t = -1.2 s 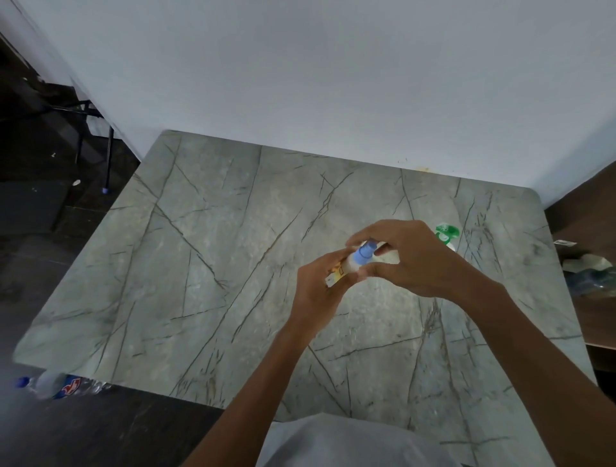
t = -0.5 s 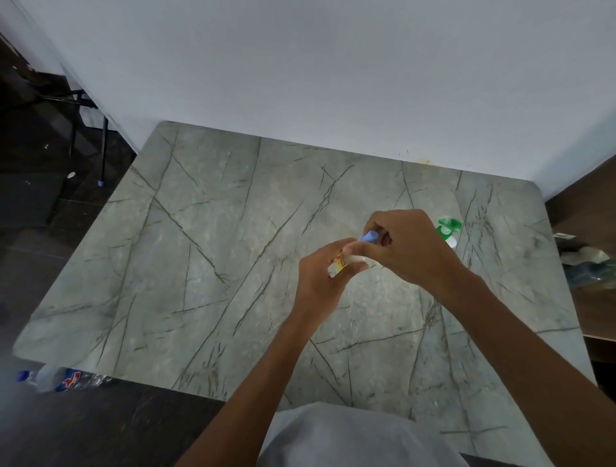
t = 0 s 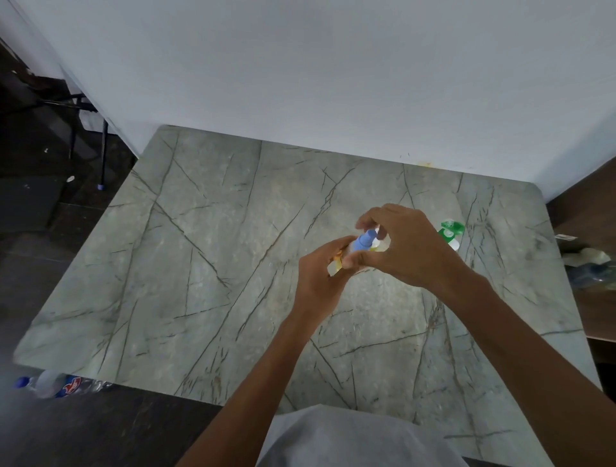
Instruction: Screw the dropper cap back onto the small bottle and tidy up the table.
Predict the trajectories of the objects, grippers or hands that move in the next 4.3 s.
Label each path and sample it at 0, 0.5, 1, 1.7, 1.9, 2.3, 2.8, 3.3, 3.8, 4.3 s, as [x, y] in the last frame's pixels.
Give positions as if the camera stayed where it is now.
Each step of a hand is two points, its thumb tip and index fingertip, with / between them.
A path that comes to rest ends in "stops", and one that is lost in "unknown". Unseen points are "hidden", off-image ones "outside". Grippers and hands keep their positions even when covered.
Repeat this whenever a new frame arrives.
small dropper bottle with blue cap: [349, 254] [351, 257] [344, 265] [325, 232] [328, 231] [326, 237] stops
white soap bottle with green pump: [449, 240] [449, 240] [449, 240] [449, 240] [449, 240] [449, 240] [436, 239] [436, 245] [432, 246] [433, 239]
left hand: [361, 256]/[355, 237] [366, 261]/[359, 240] [356, 264]/[353, 245] [336, 233]/[327, 228] [337, 234]/[331, 225] [336, 239]/[329, 230] [328, 256]/[307, 239] [418, 271]/[414, 247] [405, 259]/[414, 247] [409, 252]/[408, 245]
right hand: [344, 260]/[358, 230] [344, 255]/[360, 240] [345, 251]/[366, 251] [391, 263]/[394, 265] [403, 281]/[406, 283] [419, 279]/[421, 276] [427, 249]/[449, 233] [412, 250]/[437, 242] [427, 259]/[441, 235] [428, 252]/[437, 238]

